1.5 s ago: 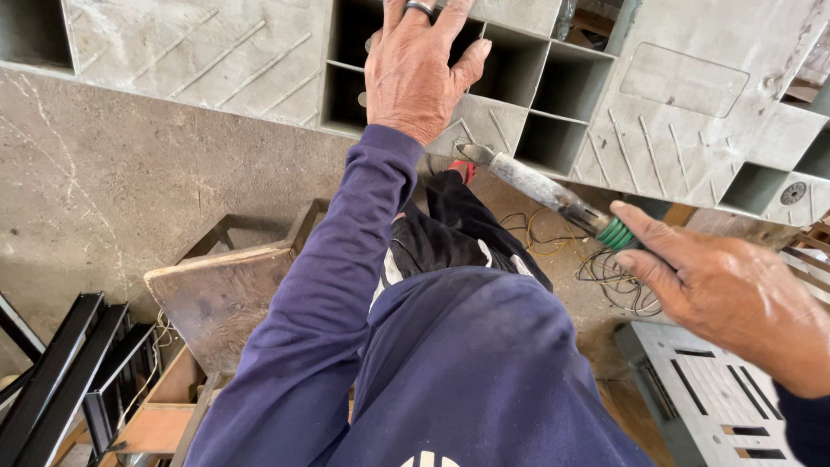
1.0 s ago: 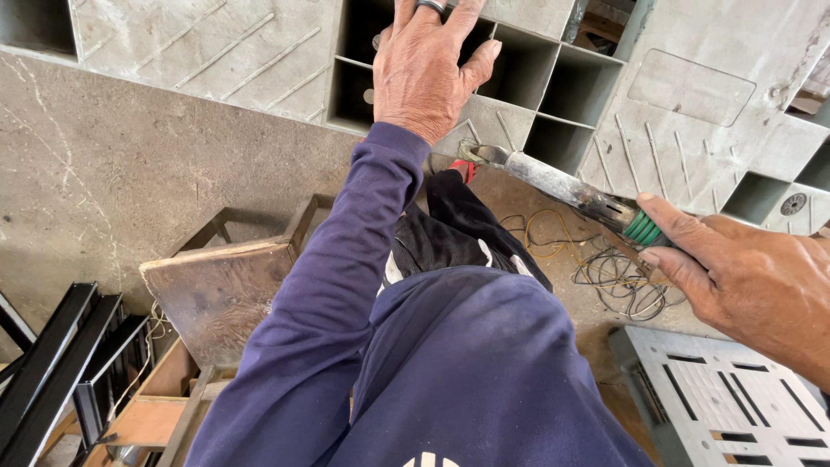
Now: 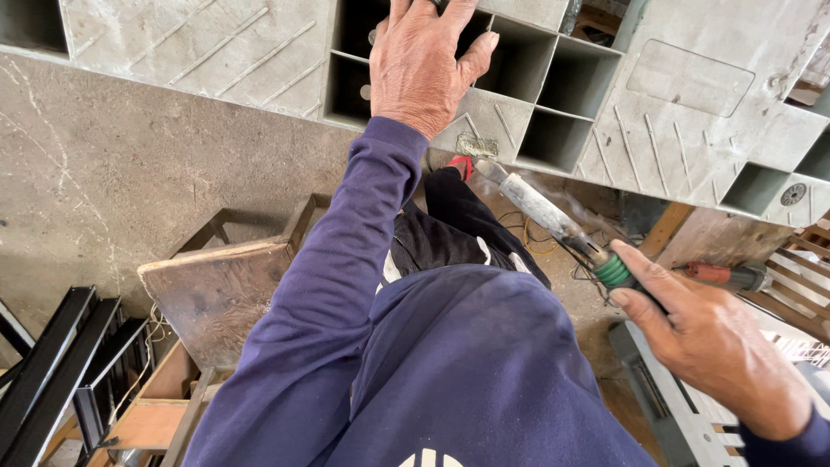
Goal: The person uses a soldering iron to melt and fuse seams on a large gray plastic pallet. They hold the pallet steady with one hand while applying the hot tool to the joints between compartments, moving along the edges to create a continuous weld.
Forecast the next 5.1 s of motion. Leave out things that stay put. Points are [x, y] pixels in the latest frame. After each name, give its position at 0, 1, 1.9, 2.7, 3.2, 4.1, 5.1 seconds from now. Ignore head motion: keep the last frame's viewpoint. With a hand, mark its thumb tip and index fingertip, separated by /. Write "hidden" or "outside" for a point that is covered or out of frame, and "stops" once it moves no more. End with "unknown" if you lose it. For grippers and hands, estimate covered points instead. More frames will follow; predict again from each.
soldering iron with green and black handle: [577, 239] [547, 247] [573, 200] [572, 204] [582, 204] [580, 210] [515, 249]
right hand: [616, 295]/[619, 239] [564, 301]/[583, 258] [621, 250]/[617, 200] [609, 265]/[608, 202] [629, 258]/[627, 203] [620, 266]/[621, 199] [532, 304]/[549, 259]

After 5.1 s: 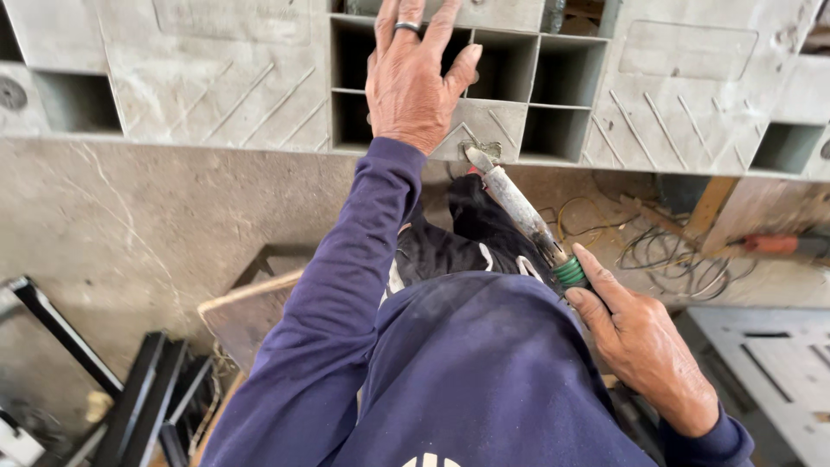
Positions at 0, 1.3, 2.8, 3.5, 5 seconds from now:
soldering iron with green and black handle: [543, 240] [489, 266] [433, 275] [476, 275] [558, 243]
left hand: [477, 50]/outside [567, 78]/[590, 25] [552, 85]/[568, 53] [556, 81]/[566, 46] [557, 73]/[558, 34]
right hand: [569, 292]/[581, 245] [473, 326]/[510, 288] [387, 330]/[443, 306] [444, 330]/[492, 296] [585, 292]/[584, 238]

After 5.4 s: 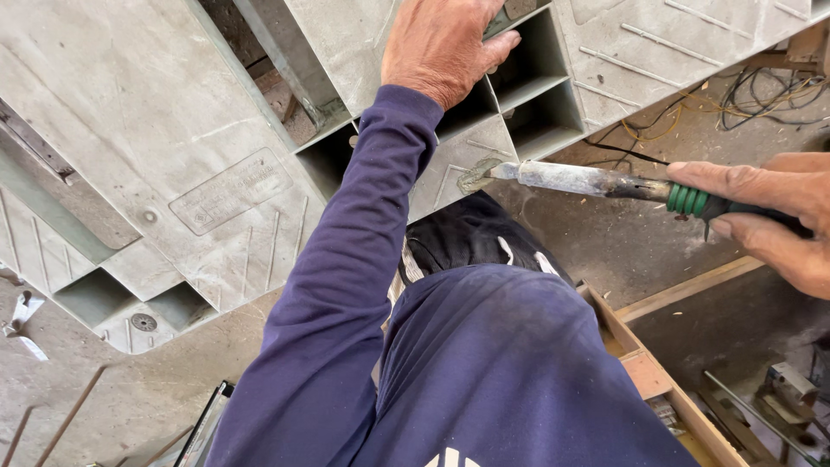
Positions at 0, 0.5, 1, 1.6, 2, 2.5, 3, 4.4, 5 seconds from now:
soldering iron with green and black handle: [633, 188] [644, 191] [614, 198] [592, 246] [499, 301] [567, 257] [606, 12] hidden outside
left hand: [517, 39]/[495, 5] [517, 36]/[495, 1] [515, 35]/[487, 13] [517, 35]/outside [517, 37]/[506, 12] [533, 25]/[524, 0] outside [405, 99]/[382, 95] [399, 96]/[377, 92]
right hand: [724, 229]/[683, 174] [719, 233]/[691, 179] [681, 237]/[648, 183] [642, 313]/[626, 242] [508, 366]/[526, 314] [562, 306]/[591, 265] [568, 107]/[582, 75] unknown

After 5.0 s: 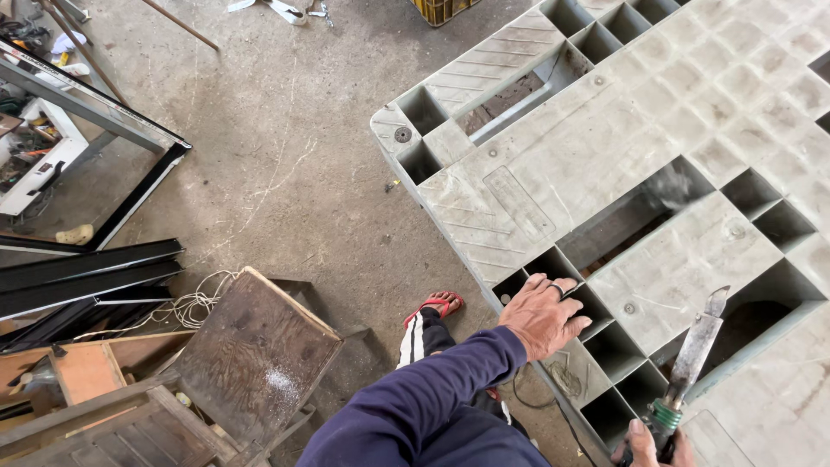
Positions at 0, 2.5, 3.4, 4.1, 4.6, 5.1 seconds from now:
soldering iron with green and black handle: [678, 387] hidden [614, 357] stops
left hand: [587, 322]/[575, 306] [566, 287]/[551, 279] stops

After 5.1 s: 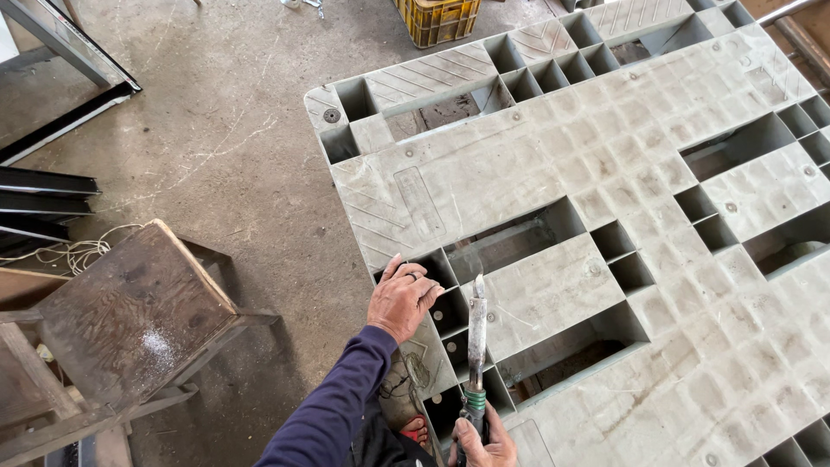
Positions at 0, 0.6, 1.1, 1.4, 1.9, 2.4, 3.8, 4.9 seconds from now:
soldering iron with green and black handle: [476, 370] [470, 368] [483, 360] [482, 345] [482, 343] [478, 347] [487, 346] outside
right hand: [457, 412]/[471, 387] [457, 420]/[466, 393] [464, 402]/[465, 395] [456, 385]/[457, 376] [458, 380]/[460, 372] [465, 391]/[467, 382] [463, 382]/[466, 386] outside

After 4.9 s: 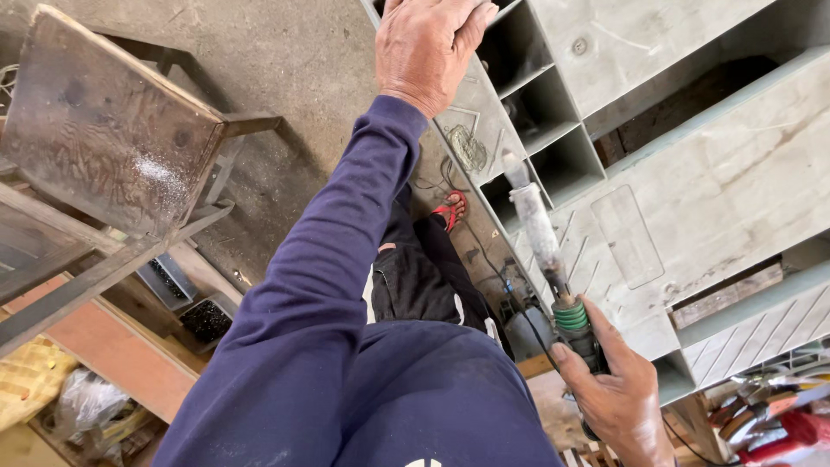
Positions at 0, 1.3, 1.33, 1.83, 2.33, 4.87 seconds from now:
soldering iron with green and black handle: [555, 276] [506, 260] [504, 260] [519, 266] stops
right hand: [559, 349]/[583, 298] [516, 331]/[540, 286] [514, 331]/[538, 288] [524, 337]/[550, 293] [521, 345]/[550, 296] [529, 341]/[553, 294]

